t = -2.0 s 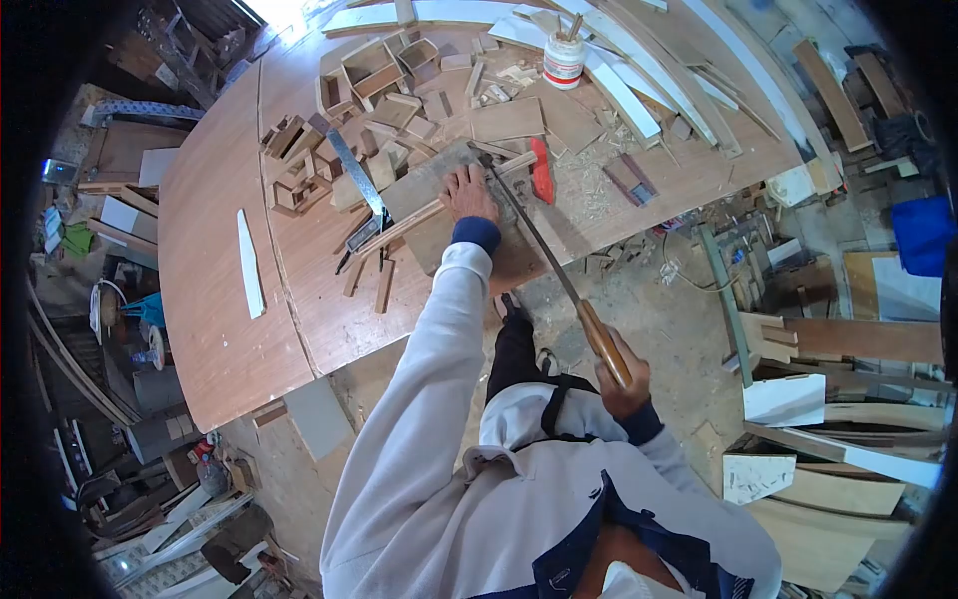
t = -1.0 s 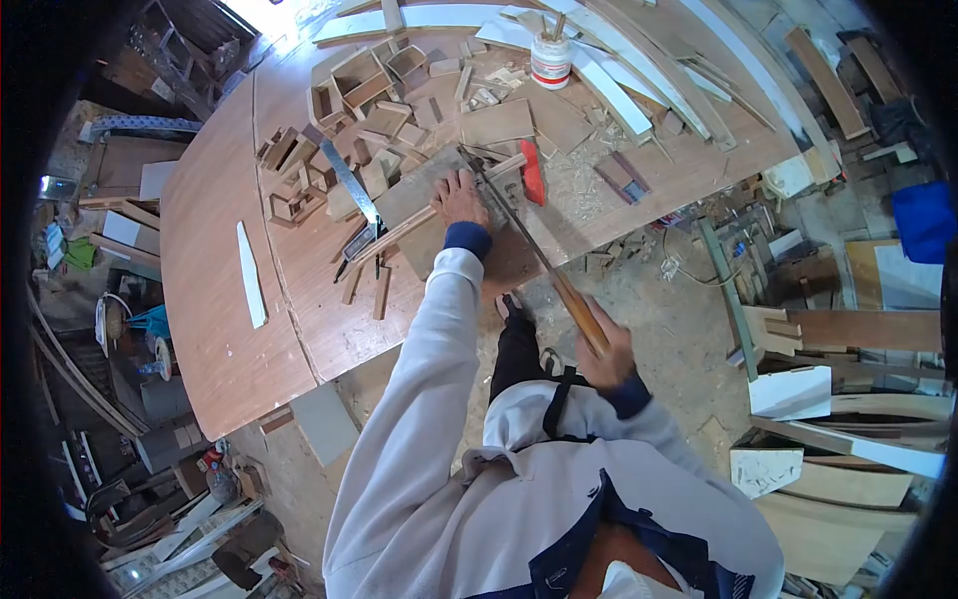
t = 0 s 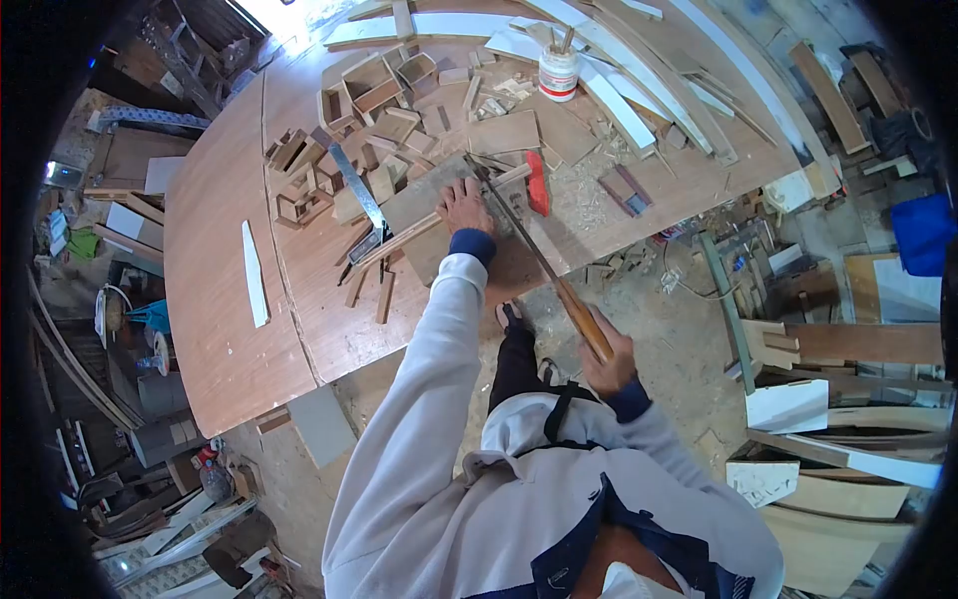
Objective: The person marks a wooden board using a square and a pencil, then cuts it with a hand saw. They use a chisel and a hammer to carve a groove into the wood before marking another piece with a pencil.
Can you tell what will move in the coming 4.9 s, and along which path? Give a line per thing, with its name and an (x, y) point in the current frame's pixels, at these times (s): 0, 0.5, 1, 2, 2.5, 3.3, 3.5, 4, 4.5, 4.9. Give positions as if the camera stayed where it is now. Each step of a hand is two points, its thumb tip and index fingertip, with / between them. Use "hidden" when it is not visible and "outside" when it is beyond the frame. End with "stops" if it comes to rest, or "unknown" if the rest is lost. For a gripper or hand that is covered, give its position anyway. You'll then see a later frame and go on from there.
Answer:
hand saw with wooden handle: (549, 271) (561, 291) (541, 260) (542, 266) (549, 263) (569, 292) (555, 271) stops
right hand: (584, 343)/(590, 307) (593, 359)/(599, 318) (571, 323)/(578, 285) (577, 333)/(579, 294) (582, 332)/(588, 292) (604, 367)/(610, 327) (593, 339)/(594, 301) (584, 333)/(587, 294) (583, 327)/(587, 290) (589, 332)/(591, 296)

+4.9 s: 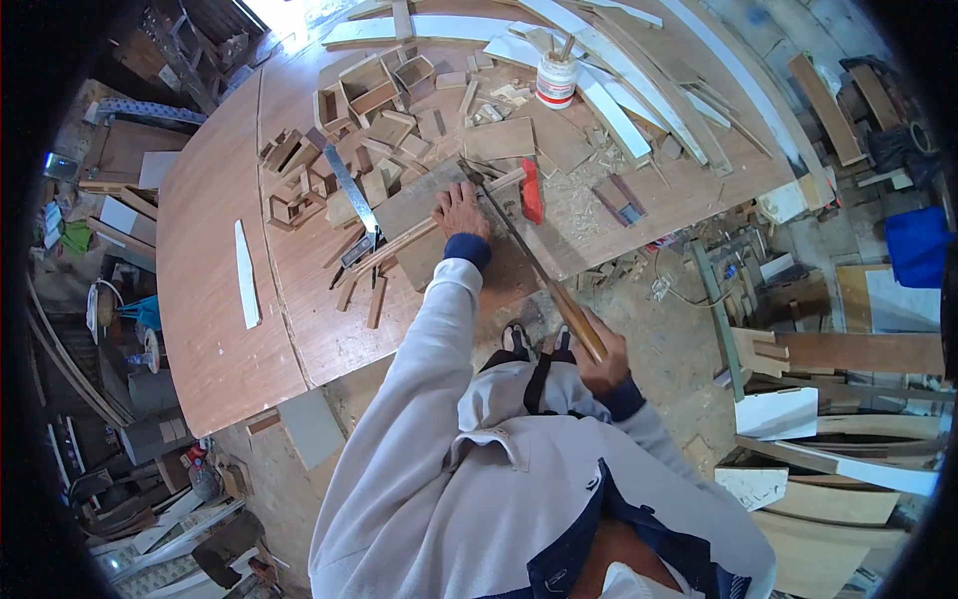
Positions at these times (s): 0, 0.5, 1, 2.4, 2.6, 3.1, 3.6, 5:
hand saw with wooden handle: (543, 276) (543, 270) (545, 275) (557, 294) (539, 266) (542, 271) (558, 295) (562, 296)
right hand: (580, 342)/(583, 306) (581, 343)/(582, 308) (583, 347)/(584, 309) (589, 360)/(594, 327) (574, 333)/(577, 298) (577, 334)/(581, 298) (595, 361)/(596, 328) (603, 364)/(606, 327)

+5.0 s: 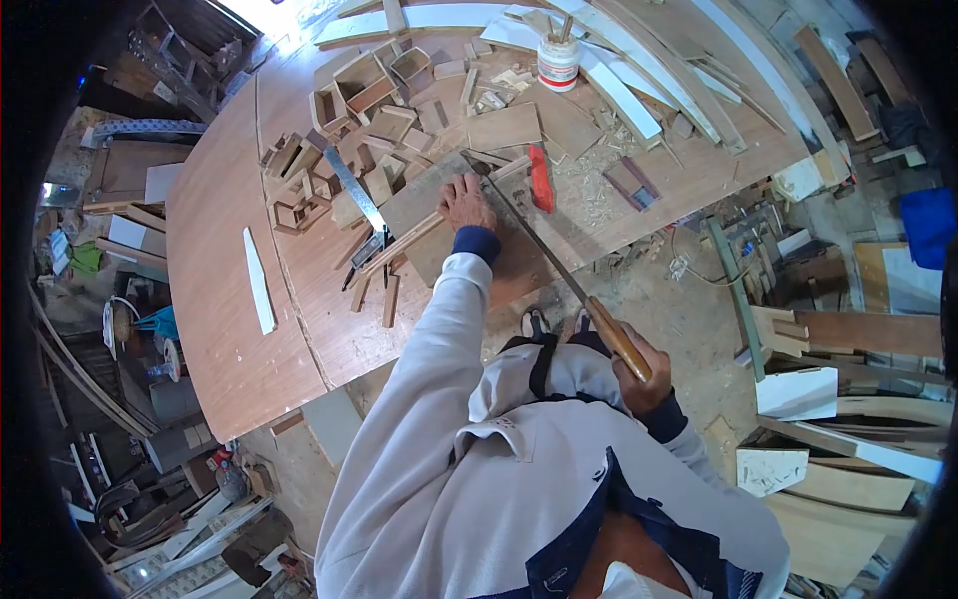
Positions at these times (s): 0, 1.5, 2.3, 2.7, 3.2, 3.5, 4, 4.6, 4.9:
hand saw with wooden handle: (576, 289) (600, 183) (581, 161) stops
red utility knife: (540, 178) (540, 178) (540, 178) (537, 161) (546, 162) (543, 188) (516, 224) (503, 221) (510, 232)
small wooden piece: hidden (525, 112) (477, 212) (476, 217) (478, 218) stops
left hand: (478, 198)/(476, 180) (511, 143)/(527, 137) (477, 220)/(473, 211) (475, 230)/(462, 211) (475, 229)/(464, 212) (482, 229)/(475, 215) stops
right hand: (620, 357)/(623, 320) (626, 254)/(633, 217) (591, 235)/(598, 197) (537, 179)/(549, 162) (542, 181)/(554, 167) (548, 196)/(552, 207) (528, 245)/(524, 215) (520, 253)/(505, 213) (530, 272)/(514, 230)

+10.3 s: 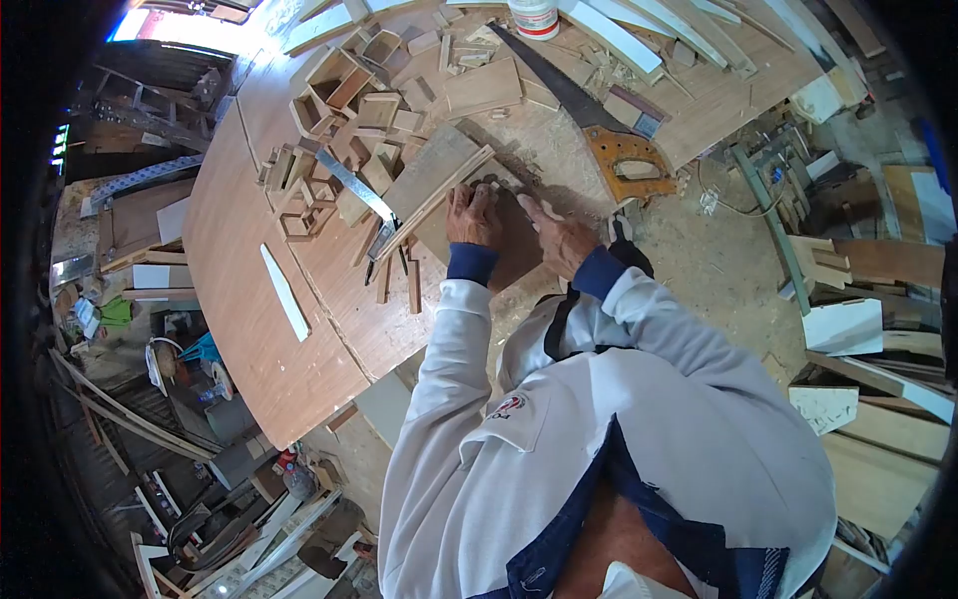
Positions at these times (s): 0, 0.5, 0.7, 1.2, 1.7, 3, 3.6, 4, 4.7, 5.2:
red utility knife: (524, 202) (529, 209) (523, 209) (516, 203) (549, 178) (541, 181) (527, 202) stops
small wooden piece: (491, 187) (496, 194) (493, 196) (491, 196) (509, 198) (503, 190) stops
left hand: (492, 197)/(491, 191) (492, 206)/(491, 193) (490, 206)/(488, 194) (492, 204)/(489, 196) (519, 210)/(501, 194) (508, 205)/(501, 191) stops
right hand: (544, 238)/(525, 194) (538, 230)/(525, 195) (535, 227)/(520, 195) (538, 237)/(519, 196) (529, 203)/(531, 193) (530, 196)/(542, 204) (543, 227)/(533, 206) (531, 222)/(532, 211) (543, 223)/(535, 204) (542, 224)/(533, 205)

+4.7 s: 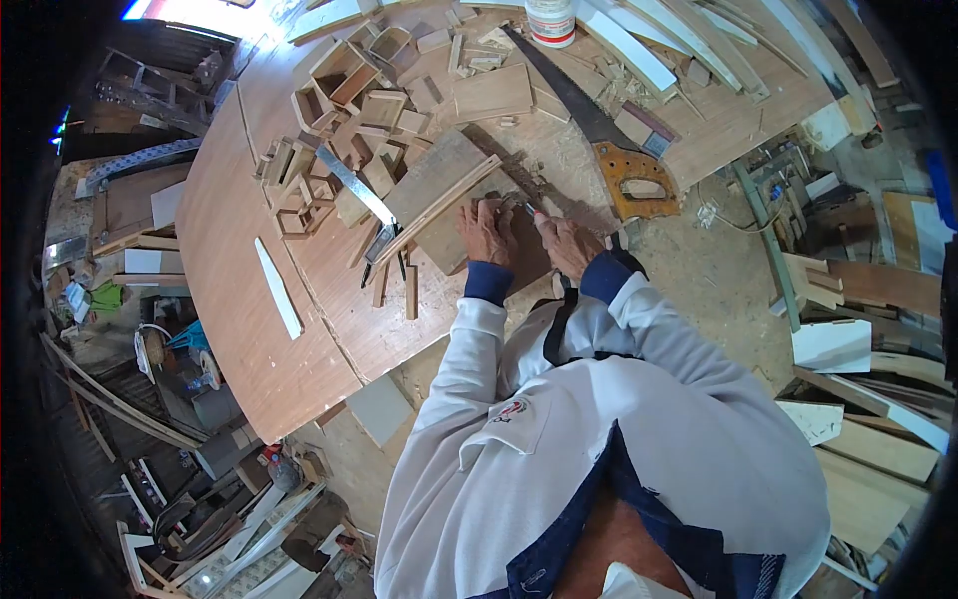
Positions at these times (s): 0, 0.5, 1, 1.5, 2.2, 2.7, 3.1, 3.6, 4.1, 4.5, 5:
right hand: (546, 236)/(539, 217) (545, 238)/(536, 218) (526, 226)/(535, 226) (535, 232)/(542, 235) (543, 233)/(534, 216) (531, 219)/(542, 237) (535, 235)/(535, 223) (533, 235)/(539, 224) (532, 222)/(543, 238) (551, 238)/(546, 220) (541, 240)/(533, 217)

